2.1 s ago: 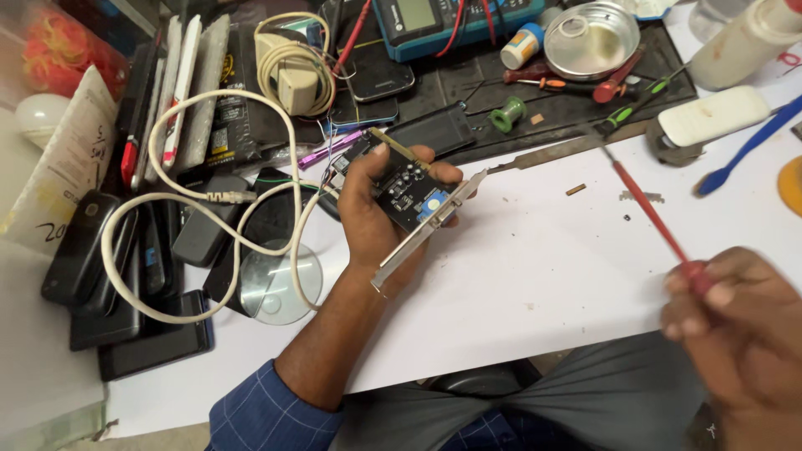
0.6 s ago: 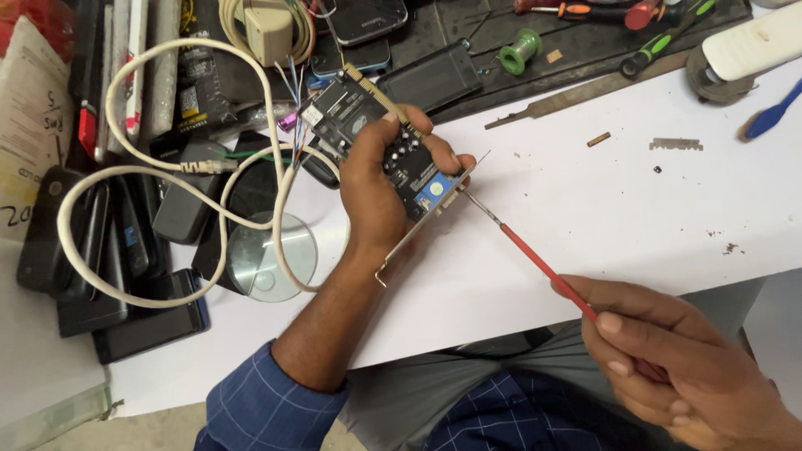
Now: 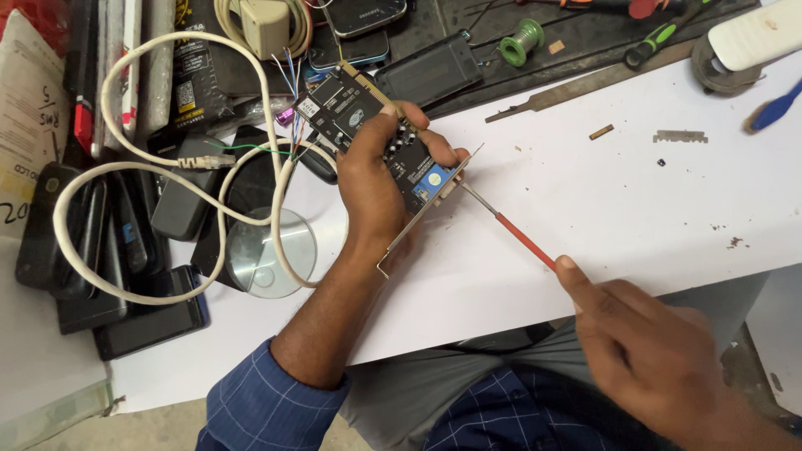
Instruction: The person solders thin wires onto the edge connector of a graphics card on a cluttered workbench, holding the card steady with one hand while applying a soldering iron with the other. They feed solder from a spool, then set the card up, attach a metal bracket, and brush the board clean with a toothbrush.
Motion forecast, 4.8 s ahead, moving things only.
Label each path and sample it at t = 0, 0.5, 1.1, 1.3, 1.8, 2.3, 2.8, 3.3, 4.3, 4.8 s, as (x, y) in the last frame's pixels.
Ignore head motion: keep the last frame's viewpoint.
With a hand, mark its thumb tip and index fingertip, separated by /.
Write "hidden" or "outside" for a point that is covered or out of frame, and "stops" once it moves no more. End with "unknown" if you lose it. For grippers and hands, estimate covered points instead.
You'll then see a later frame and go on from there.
black graphics card with metal bracket: (380, 140) (387, 142) (390, 145) (396, 146) (426, 158) (499, 152) (492, 164) (496, 160) (503, 156) (523, 173)
long red screwdriver: (546, 259) (585, 258) (563, 206) (577, 189) stops
white network cable with stripped wires: (219, 204) (215, 206) (202, 217) (199, 216) (199, 213) (208, 209) stops
left hand: (384, 111)/(421, 117) (375, 100)/(421, 104) (398, 134)/(448, 118) (403, 140)/(453, 124) (475, 186)/(476, 130) (518, 242)/(522, 162) (513, 231)/(521, 181) (517, 227)/(528, 192) (521, 229)/(524, 197) (493, 199)/(509, 204)
right hand: (583, 313)/(567, 262) (605, 318)/(606, 270) (593, 226)/(581, 198) (568, 226)/(571, 195) (517, 254)/(496, 239) (566, 254)/(545, 219) (559, 271)/(556, 228) (558, 269)/(555, 237) (600, 247)/(579, 215) (618, 245)/(589, 217)

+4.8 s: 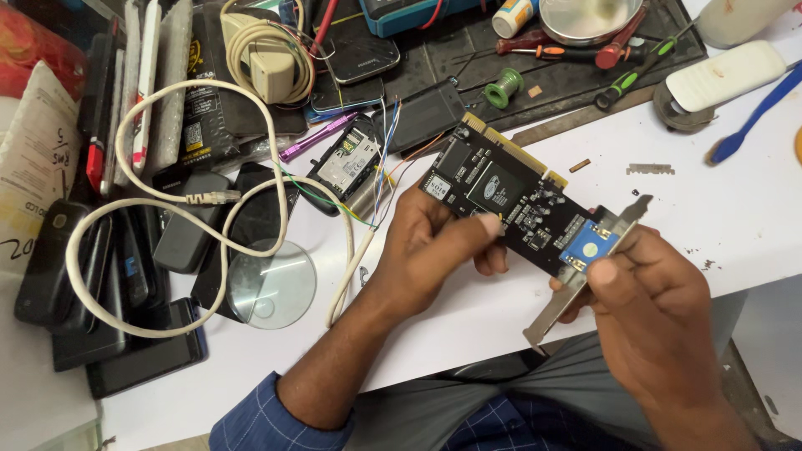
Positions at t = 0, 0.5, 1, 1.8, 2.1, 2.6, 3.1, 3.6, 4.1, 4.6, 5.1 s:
black graphics card with metal bracket: (516, 200) (509, 216) (507, 213) (513, 219) (513, 221) (512, 221) (513, 222) (513, 223) (513, 223) (511, 232) (517, 231)
left hand: (491, 224)/(506, 229) (486, 185)/(498, 168) (509, 220)/(490, 166) (489, 260)/(491, 197) (485, 258)/(490, 191) (485, 261)/(489, 189) (485, 261)/(489, 185) (487, 261)/(491, 186) (488, 259)/(492, 168) (455, 184)/(480, 172) (472, 176)/(489, 180)
right hand: (607, 265)/(579, 240) (563, 301)/(561, 282) (558, 308)/(553, 280) (570, 317)/(565, 283) (573, 322)/(570, 277) (568, 327)/(564, 290) (567, 321)/(562, 289) (568, 325)/(565, 289) (565, 320)/(565, 282) (564, 320)/(571, 290) (577, 325)/(582, 284)

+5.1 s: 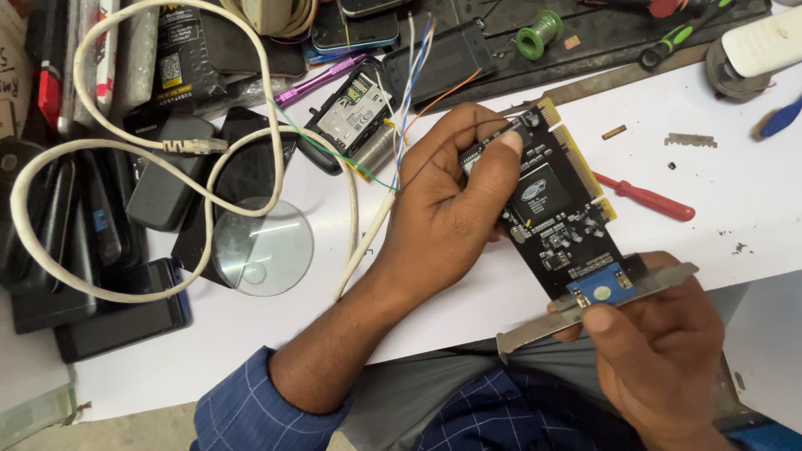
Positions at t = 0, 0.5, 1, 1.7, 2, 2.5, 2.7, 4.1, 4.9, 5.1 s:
black graphics card with metal bracket: (549, 208) (554, 202) (561, 199) (590, 208) (588, 211) (581, 212) (579, 210) (562, 211) (567, 213) (570, 215)
left hand: (511, 142)/(528, 147) (490, 153)/(529, 142) (515, 192)/(543, 136) (542, 198)/(534, 143) (566, 252)/(572, 140) (531, 258)/(571, 121) (528, 260)/(574, 123) (509, 260)/(560, 120) (519, 257)/(569, 126) (522, 259)/(578, 125)
right hand: (601, 313)/(608, 268) (609, 300)/(604, 277) (623, 295)/(616, 259) (628, 291)/(667, 257) (620, 281)/(694, 268) (666, 297)/(745, 248) (668, 294)/(745, 240) (628, 293)/(703, 242) (605, 292)/(664, 256) (606, 288)/(664, 254)

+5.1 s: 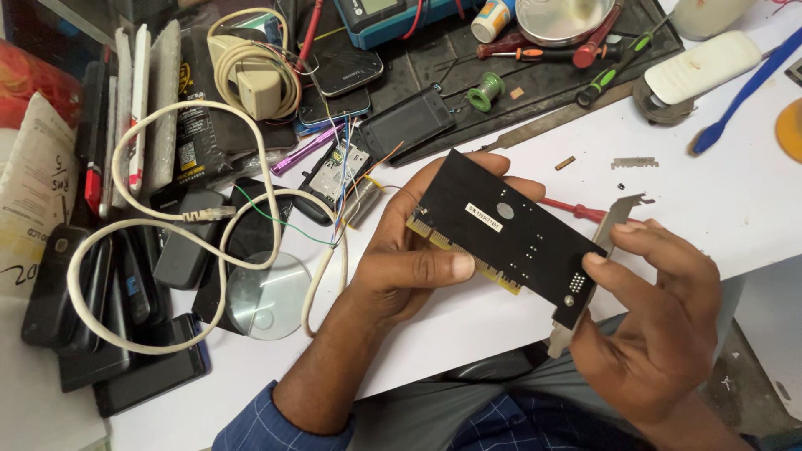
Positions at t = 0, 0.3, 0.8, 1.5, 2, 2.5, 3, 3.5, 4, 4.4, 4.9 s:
black graphics card with metal bracket: (510, 233) (513, 235) (568, 226) (568, 234) (551, 235) (549, 245) (568, 247) (512, 249) (510, 248) (508, 248) (503, 248)
left hand: (464, 272)/(502, 161) (468, 264)/(494, 151) (462, 187)/(485, 168) (475, 205)/(497, 201) (464, 188)/(487, 200) (471, 216)/(483, 204) (497, 215)/(486, 193) (465, 207)/(514, 154) (457, 209)/(515, 158) stops
right hand: (559, 293)/(594, 257) (572, 310)/(588, 277) (653, 241)/(643, 228) (663, 236)/(618, 230) (652, 245)/(605, 238) (628, 270)/(623, 249) (609, 293)/(630, 263) (532, 352)/(532, 327) (527, 356)/(529, 324) (523, 356)/(528, 327) (520, 359)/(526, 326)

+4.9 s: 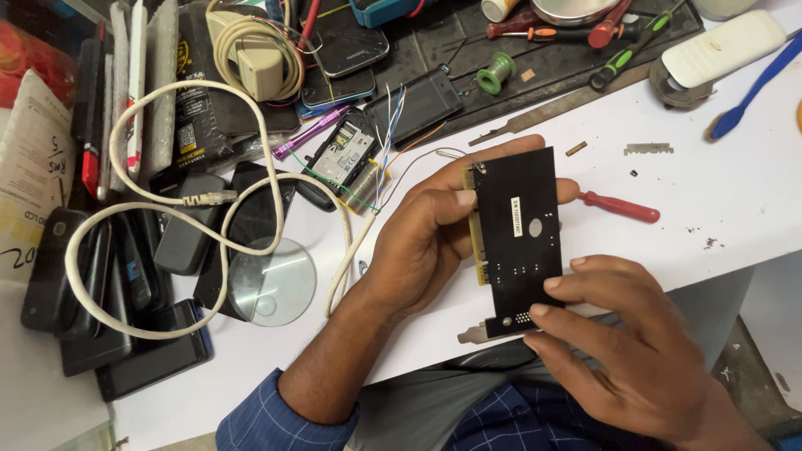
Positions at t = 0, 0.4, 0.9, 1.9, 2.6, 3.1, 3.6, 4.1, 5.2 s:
black graphics card with metal bracket: (518, 236) (521, 230) (505, 218) (528, 199) (466, 199) (448, 215) (434, 220) (447, 218) (502, 226)
long red screwdriver: (584, 197) (584, 197) (584, 197) (584, 197) (584, 197) (584, 197) (584, 197) (625, 159) (654, 146)
blue toothbrush: (766, 78) (766, 78) (766, 78) (766, 78) (766, 78) (766, 78) (777, 94) outside (647, 125)
white network cable with stripped wires: (223, 239) (223, 239) (223, 239) (241, 254) (240, 261) (241, 269) (239, 266) (238, 263) (249, 262)
left hand: (470, 195)/(534, 147) (470, 192)/(526, 154) (463, 167)/(511, 156) (494, 214)/(494, 142) (428, 201)/(435, 141) (417, 214)/(430, 165) (385, 181)/(411, 154) (399, 168)/(425, 150) (487, 261)/(486, 208)
right hand: (531, 349)/(540, 316) (551, 328)/(563, 296) (557, 314)/(569, 263) (628, 211)/(632, 178) (608, 228)/(615, 207) (732, 171)/(708, 156) (743, 140)/(732, 115) (662, 169)/(668, 150) (668, 187)/(671, 156)

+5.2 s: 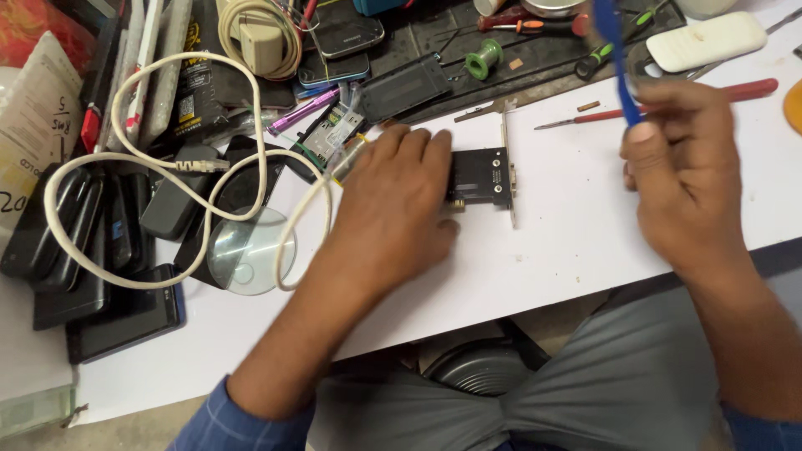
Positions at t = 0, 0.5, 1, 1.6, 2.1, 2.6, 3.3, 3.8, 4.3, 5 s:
black graphics card with metal bracket: (466, 175) (477, 158) (472, 158) (469, 152) (456, 161) (453, 160) (461, 162) (468, 160) stops
blue toothbrush: (625, 98) (599, 206) (556, 199) (565, 237) (531, 205) (508, 216) (505, 252) (531, 241) (476, 251) (567, 185)
left hand: (452, 215)/(450, 154) (495, 209)/(463, 125) (478, 199)/(462, 137) (478, 196)/(460, 131) (431, 211)/(408, 159) (440, 210)/(388, 111) (432, 211)/(401, 118) stops
right hand: (638, 135)/(640, 107) (583, 246)/(589, 194) (556, 226)/(550, 195) (555, 243)/(546, 220) (518, 224)/(508, 197) (504, 242)/(496, 212) (516, 258)/(508, 239) (518, 253)/(512, 234) (480, 270)/(468, 244) (553, 200)/(551, 182)

